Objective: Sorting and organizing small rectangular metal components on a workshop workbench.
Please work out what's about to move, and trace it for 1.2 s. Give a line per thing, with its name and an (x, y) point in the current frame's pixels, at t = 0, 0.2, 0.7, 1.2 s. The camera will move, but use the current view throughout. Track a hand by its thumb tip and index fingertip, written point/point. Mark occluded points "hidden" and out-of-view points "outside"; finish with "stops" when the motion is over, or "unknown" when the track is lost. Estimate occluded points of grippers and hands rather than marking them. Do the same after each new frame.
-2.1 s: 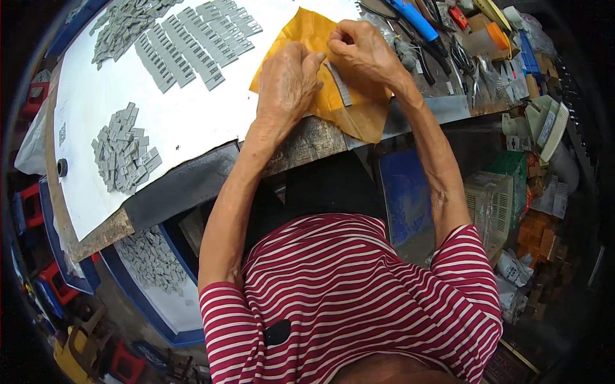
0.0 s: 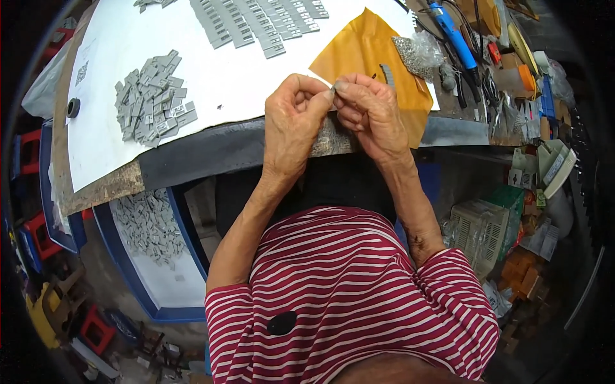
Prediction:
left hand: (333, 93)/(330, 93) (331, 98)/(328, 93) (312, 115)/(311, 108) (179, 113)/(177, 103)

